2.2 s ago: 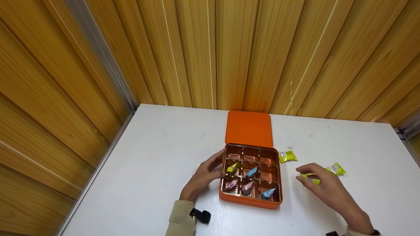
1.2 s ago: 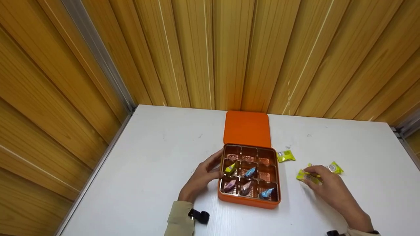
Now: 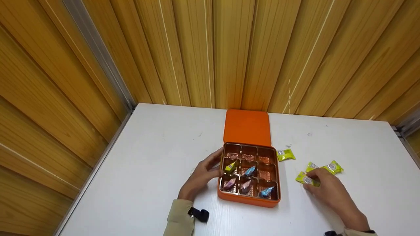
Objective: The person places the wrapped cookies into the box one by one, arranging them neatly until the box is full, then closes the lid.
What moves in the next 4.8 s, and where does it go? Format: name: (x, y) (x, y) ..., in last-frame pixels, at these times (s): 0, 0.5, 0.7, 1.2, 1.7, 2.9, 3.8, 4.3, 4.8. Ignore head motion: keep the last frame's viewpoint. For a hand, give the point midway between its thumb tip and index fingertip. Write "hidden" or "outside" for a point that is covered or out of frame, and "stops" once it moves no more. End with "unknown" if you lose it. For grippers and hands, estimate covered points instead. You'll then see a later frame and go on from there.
yellow-green wrapped cookie: (306, 180) (307, 182) (307, 183) (310, 180) (308, 181) (311, 181) (311, 182) (306, 177) (300, 170)
right hand: (310, 183) (309, 185) (311, 186) (312, 183) (314, 186) (311, 185) (313, 187) (308, 182) (300, 174)

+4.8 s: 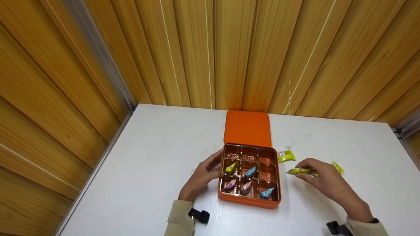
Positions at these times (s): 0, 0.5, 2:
yellow-green wrapped cookie: (300, 171) (291, 168) (270, 171)
right hand: (300, 176) (292, 174) (272, 176)

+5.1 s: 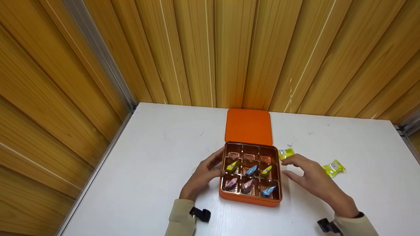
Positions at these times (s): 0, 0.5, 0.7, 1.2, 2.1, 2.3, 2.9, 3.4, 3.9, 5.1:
right hand: (287, 171) (291, 173) (295, 172) (311, 168) (323, 175) (324, 176) (323, 177) (327, 175) (328, 174) (324, 175)

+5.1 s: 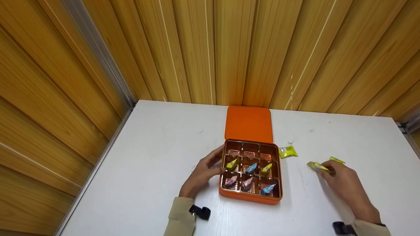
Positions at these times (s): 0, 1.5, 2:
yellow-green wrapped cookie: (318, 167) (283, 150) (265, 148)
right hand: (324, 172) (288, 156) (270, 153)

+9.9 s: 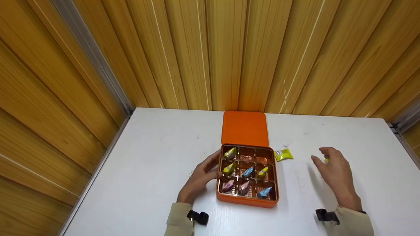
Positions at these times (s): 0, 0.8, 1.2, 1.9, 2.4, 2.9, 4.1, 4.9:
yellow-green wrapped cookie: (327, 159) (329, 167) (329, 166) (327, 167) (325, 166) (328, 166) (327, 165) (325, 163)
right hand: (321, 156) (339, 166) (337, 167) (338, 167) (332, 169) (333, 171) (331, 169) (330, 167)

